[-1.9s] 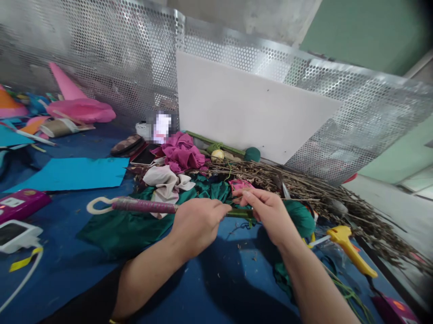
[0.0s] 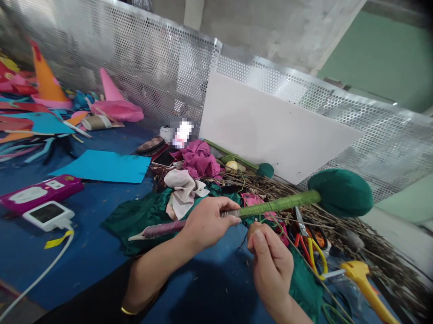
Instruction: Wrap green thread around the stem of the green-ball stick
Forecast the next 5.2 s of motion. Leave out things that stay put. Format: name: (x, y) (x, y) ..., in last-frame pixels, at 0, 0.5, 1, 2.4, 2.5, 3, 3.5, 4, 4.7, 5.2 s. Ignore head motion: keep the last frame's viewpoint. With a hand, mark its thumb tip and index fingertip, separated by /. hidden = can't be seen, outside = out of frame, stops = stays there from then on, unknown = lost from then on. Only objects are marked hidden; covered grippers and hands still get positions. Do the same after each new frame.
stick with green ball and purple handle: (237, 213) (236, 224) (239, 228) (243, 232) (242, 230) (220, 203) (230, 209) (232, 209) (234, 214) (236, 226)
green thread: (250, 227) (248, 239) (251, 243) (253, 247) (252, 246) (295, 211) (258, 221) (252, 218) (252, 226) (249, 240)
left hand: (238, 221)/(240, 213) (233, 227)/(239, 226) (233, 230)/(231, 234) (237, 235)/(247, 234) (234, 233)/(246, 232) (217, 205)/(225, 201) (232, 218)/(234, 209) (238, 218)/(239, 210) (237, 223)/(240, 218) (231, 229)/(239, 231)
right hand: (255, 234)/(250, 253) (260, 221)/(251, 233) (253, 220)/(243, 225) (251, 208)/(245, 217) (253, 207)/(247, 217) (311, 210)/(308, 219) (272, 201)/(269, 209) (262, 234)/(251, 248) (256, 236)/(250, 256) (255, 219)/(245, 227)

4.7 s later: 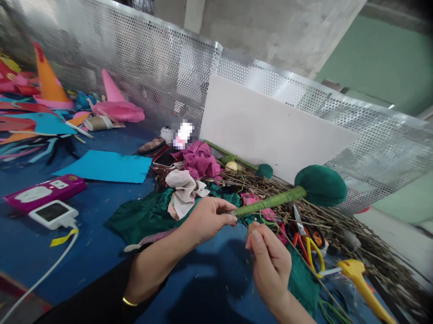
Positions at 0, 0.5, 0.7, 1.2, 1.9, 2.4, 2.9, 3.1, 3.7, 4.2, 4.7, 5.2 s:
stick with green ball and purple handle: (234, 213) (236, 226) (237, 229) (242, 231) (241, 228) (223, 206) (232, 211) (232, 209) (235, 214) (233, 212) (234, 225) (235, 231)
green thread: (252, 224) (249, 238) (250, 241) (252, 244) (254, 239) (297, 209) (265, 223) (246, 219) (258, 216) (258, 224) (275, 228) (250, 245)
left hand: (237, 222)/(240, 217) (231, 228)/(239, 230) (232, 232)/(238, 230) (239, 232)/(247, 226) (239, 231)/(247, 228) (221, 207)/(229, 203) (232, 220)/(236, 210) (235, 218)/(238, 208) (238, 224)/(240, 213) (238, 220)/(238, 217) (235, 231)/(237, 229) (231, 236)/(232, 239)
right hand: (256, 234)/(250, 254) (255, 218)/(245, 226) (253, 214)/(244, 221) (251, 207)/(244, 215) (252, 206)/(245, 216) (314, 210)/(311, 218) (280, 204)/(280, 204) (253, 210)/(247, 209) (263, 223)/(257, 248) (250, 234)/(245, 257) (252, 230)/(244, 248) (254, 209)/(250, 226)

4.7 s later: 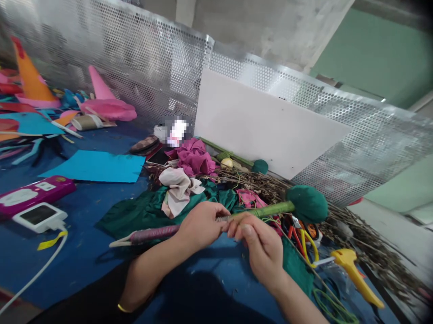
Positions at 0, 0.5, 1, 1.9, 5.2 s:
stick with green ball and purple handle: (229, 221) (230, 227) (229, 226) (239, 228) (162, 99)
green thread: (267, 221) (243, 240) (246, 237) (254, 239) (228, 198)
left hand: (230, 226)/(231, 225) (226, 232)/(227, 235) (229, 231)/(225, 238) (237, 228)/(240, 228) (160, 103)/(162, 107)
right hand: (244, 225)/(237, 242) (247, 204)/(244, 221) (249, 210)/(246, 229) (252, 195)/(250, 211) (279, 180)/(277, 186)

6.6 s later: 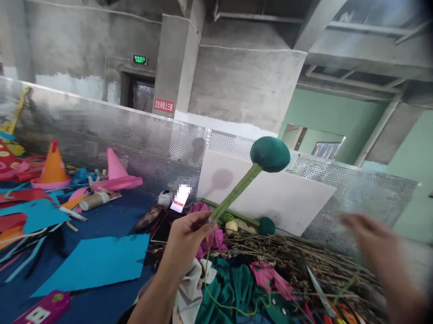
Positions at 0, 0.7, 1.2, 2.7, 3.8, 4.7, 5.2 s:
stick with green ball and purple handle: (213, 217) (244, 238) (255, 250) (264, 273) (247, 252) (251, 250) (250, 253)
green thread: (247, 310) (270, 288) (275, 259) (283, 300) hidden (264, 255) (256, 261)
left hand: (218, 224)/(216, 217) (256, 245)/(250, 238) (262, 257)/(251, 239) (263, 275)/(270, 277) (246, 258)/(248, 250) (253, 259)/(250, 242) (247, 260)/(251, 255)
right hand: (347, 218)/(341, 229) (282, 268)/(271, 286) (279, 276)/(271, 298) (267, 245)/(264, 260) unknown

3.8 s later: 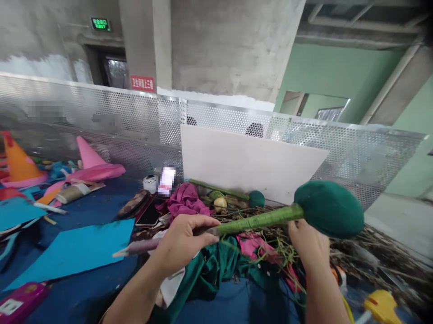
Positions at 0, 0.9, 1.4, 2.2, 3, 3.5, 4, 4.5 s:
stick with green ball and purple handle: (218, 231) (224, 228) (225, 231) (231, 247) (234, 244) (213, 224) (223, 232) (218, 223)
green thread: hidden (234, 233) (225, 240) (238, 261) (248, 256) (292, 220) (275, 251) (227, 237)
left hand: (215, 237)/(221, 228) (224, 237)/(224, 220) (221, 237)/(226, 232) (227, 252)/(229, 249) (233, 248)/(241, 247) (207, 227)/(215, 220) (221, 240)/(225, 233) (219, 231)/(223, 220)

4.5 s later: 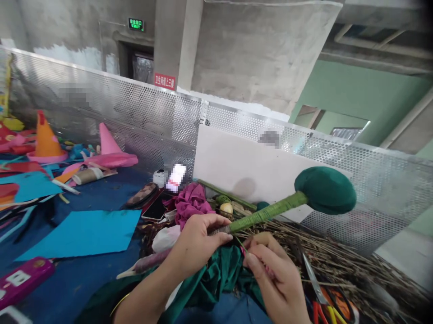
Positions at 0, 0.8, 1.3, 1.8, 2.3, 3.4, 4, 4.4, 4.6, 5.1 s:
stick with green ball and purple handle: (230, 229) (237, 236) (240, 248) (241, 256) (244, 255) (229, 236) (228, 226) (233, 236) (234, 234) (233, 239)
green thread: (241, 246) (251, 245) (249, 270) (255, 274) (259, 279) (282, 273) (241, 241) (240, 245) (240, 249) (238, 254)
left hand: (231, 238)/(235, 227) (235, 244)/(237, 236) (236, 250)/(239, 250) (236, 255)/(239, 259) (243, 258)/(253, 260) (226, 240)/(231, 234) (230, 234)/(233, 225) (236, 250)/(238, 234) (234, 247)/(240, 235) (231, 245)/(240, 237)
right hand: (249, 254)/(247, 273) (253, 260)/(247, 285) (258, 241)/(251, 258) (255, 230)/(248, 243) (256, 227)/(251, 243) (297, 228)/(301, 236) (250, 250)/(241, 265) (256, 249)/(251, 277) (248, 260)/(242, 282) (251, 253)/(244, 272)

